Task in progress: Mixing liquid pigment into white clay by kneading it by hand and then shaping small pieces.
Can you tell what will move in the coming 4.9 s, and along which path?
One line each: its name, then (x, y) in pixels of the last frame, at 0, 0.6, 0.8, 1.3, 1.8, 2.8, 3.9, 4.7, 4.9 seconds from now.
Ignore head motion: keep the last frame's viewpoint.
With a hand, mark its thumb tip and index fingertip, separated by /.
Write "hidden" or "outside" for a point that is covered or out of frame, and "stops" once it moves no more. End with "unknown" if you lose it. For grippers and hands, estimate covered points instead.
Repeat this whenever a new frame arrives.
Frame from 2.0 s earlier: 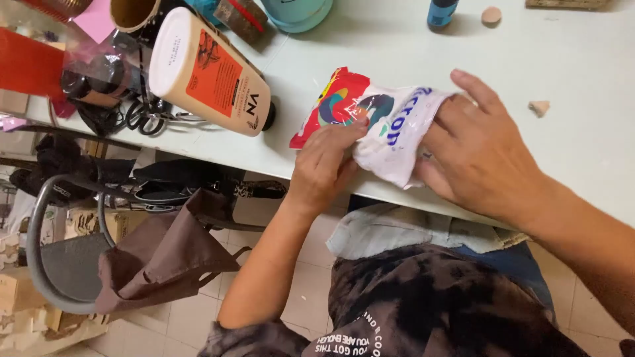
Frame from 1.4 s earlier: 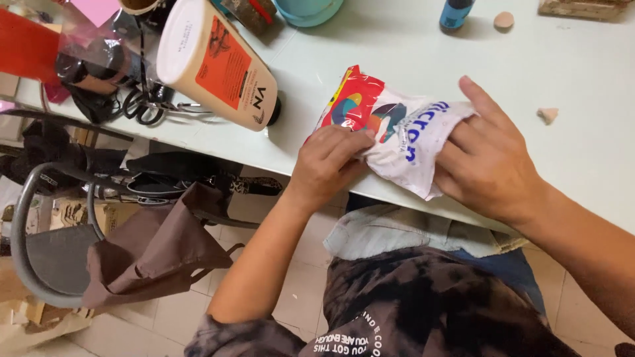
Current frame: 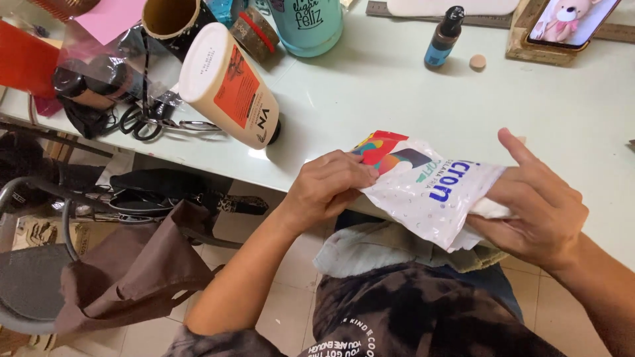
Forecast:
white and red plastic clay bag: (422, 186) (426, 173) (447, 185) (430, 205) (411, 198) (454, 291) (455, 310) (427, 217) (428, 191)
lump of white clay: (490, 208) (501, 212) (505, 213) (516, 217) (483, 234) hidden (520, 356) (518, 160) (577, 141)
left hand: (364, 183)/(370, 183) (410, 200)/(408, 158) (400, 188)/(402, 168) (371, 201)/(384, 182) (350, 197)/(367, 201) (442, 296)/(429, 271) (404, 318)/(388, 318) (392, 217)/(388, 215) (385, 189)/(394, 185)
right hand: (456, 206)/(480, 185) (451, 177)/(481, 184) (478, 193)/(515, 198) (493, 222)/(501, 204) (461, 248)/(462, 201) (483, 299)/(495, 290) (573, 324)/(570, 285) (494, 229)/(470, 207) (475, 204)/(457, 192)

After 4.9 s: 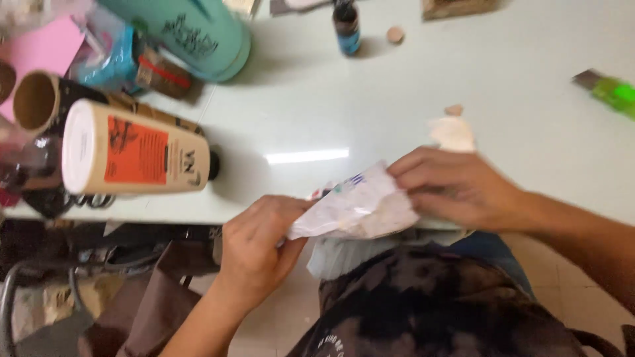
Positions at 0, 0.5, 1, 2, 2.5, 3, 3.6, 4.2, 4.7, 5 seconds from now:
white and red plastic clay bag: (352, 206) (361, 190) (386, 193) (353, 155) (366, 153) (377, 154) (361, 172) (368, 166) stops
lump of white clay: (453, 136) (453, 136) (453, 136) (453, 136) (453, 136) (453, 136) (450, 166) (479, 129) (492, 131) (493, 130)
left hand: (303, 220)/(309, 214) (335, 206)/(325, 207) (349, 196)/(352, 196) (368, 163)/(357, 163) (380, 158)/(354, 122) (376, 159)/(369, 114) (348, 207)/(351, 135) (362, 194)/(357, 123) (367, 182)/(366, 120) (369, 183)/(366, 119)
right hand: (410, 201)/(388, 195) (395, 202)/(376, 172) (418, 188)/(427, 196) (401, 176)/(390, 160) (397, 181)/(383, 162) (416, 196)/(382, 166) (446, 193)/(397, 172) (446, 206)/(423, 181) (435, 209)/(412, 183) (432, 206)/(408, 181)

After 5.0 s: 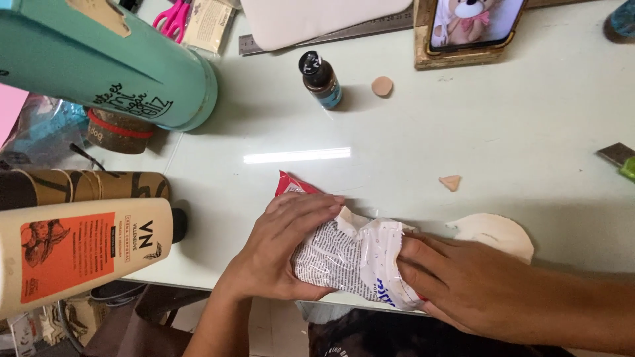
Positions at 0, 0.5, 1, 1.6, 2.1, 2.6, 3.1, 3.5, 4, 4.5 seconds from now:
left hand: (340, 286)/(338, 212) (344, 289)/(339, 212) (344, 288)/(340, 211) (344, 288)/(340, 211) (341, 288)/(338, 211) (342, 288)/(340, 212) (340, 287)/(338, 212) (340, 288)/(337, 213) (310, 266)/(308, 181) (348, 104)/(321, 79)
right hand: (419, 298)/(392, 268) (410, 301)/(386, 271) (409, 305)/(385, 276) (410, 307)/(385, 280) (411, 305)/(385, 277) (413, 306)/(386, 277) (411, 306)/(383, 277) (413, 305)/(384, 272) (420, 313)/(391, 274) (418, 322)/(403, 282)

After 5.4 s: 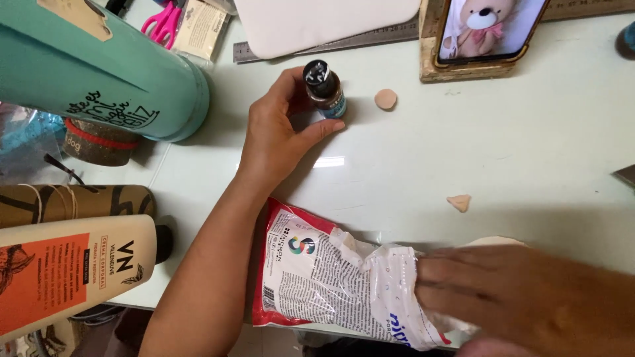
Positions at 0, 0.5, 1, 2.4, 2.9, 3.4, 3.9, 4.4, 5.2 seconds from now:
lump of white clay: (486, 253) (486, 286) stops
small beige clay piece: (459, 202) (459, 202) (464, 192) (414, 192) (417, 197) (418, 191) (417, 186) (418, 199) (480, 148)
small pigment bottle with blue label: (324, 90) (316, 72) stops
left hand: (345, 124)/(322, 81) (328, 107)/(301, 61) (342, 143)/(314, 138) (405, 186)/(409, 193) (412, 216)/(415, 201) (406, 193)/(416, 194) (404, 191)/(420, 184) (408, 206)/(400, 196) (412, 205)/(405, 201)
right hand: (463, 354)/(420, 298) (474, 212)/(455, 183) (457, 201)/(459, 189) (421, 219)/(416, 165) (424, 204)/(424, 196) (435, 193)/(418, 176) (425, 202)/(424, 178) (420, 221)/(409, 192) (474, 161)/(470, 142)

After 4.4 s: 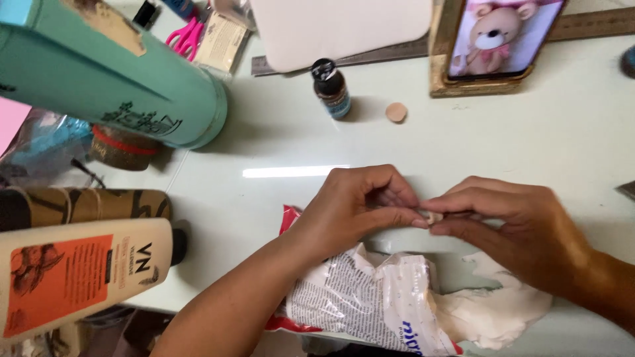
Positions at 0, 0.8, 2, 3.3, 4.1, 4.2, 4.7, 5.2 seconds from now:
small beige clay piece: (433, 216) (495, 169) (485, 165) (487, 165) (486, 165) (487, 167) (488, 164) (461, 170)
round tan clay disc: (396, 112) (396, 112) (396, 112) (396, 112) (396, 112) (396, 112) (415, 140) (437, 172)
left hand: (424, 223)/(415, 213) (427, 222)/(420, 217) (425, 218)/(421, 215) (413, 203)/(412, 200) (396, 175)/(397, 153) (388, 152)/(387, 109) (409, 148)/(413, 140) (432, 169)/(435, 163)
right hand: (434, 237)/(423, 209) (489, 181)/(485, 163) (491, 167)/(490, 161) (511, 156)/(502, 145) (491, 171)/(488, 152) (494, 170)/(483, 151) (489, 174)/(488, 153) (473, 180)/(474, 167)

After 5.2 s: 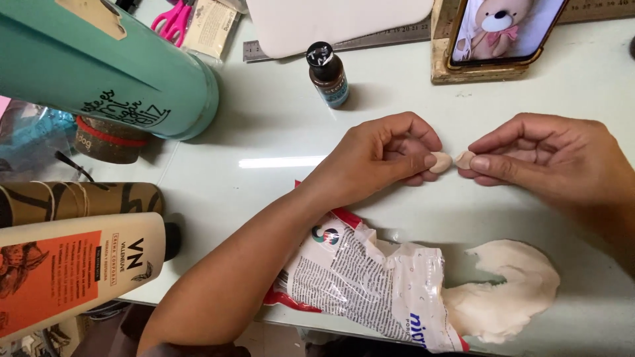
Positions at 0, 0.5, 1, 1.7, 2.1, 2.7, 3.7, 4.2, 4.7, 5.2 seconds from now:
small beige clay piece: (464, 160) (467, 159) (467, 159) (469, 160) (465, 160) (481, 137) (493, 135) (489, 131) stops
right hand: (476, 169)/(477, 156) (478, 168)/(484, 152) (476, 168)/(479, 148) (480, 167)/(486, 150) (479, 169)/(489, 150) (486, 148)/(466, 131) (489, 140)/(479, 142) (493, 131)/(481, 109) (486, 145)/(490, 115) (479, 156)/(485, 121)

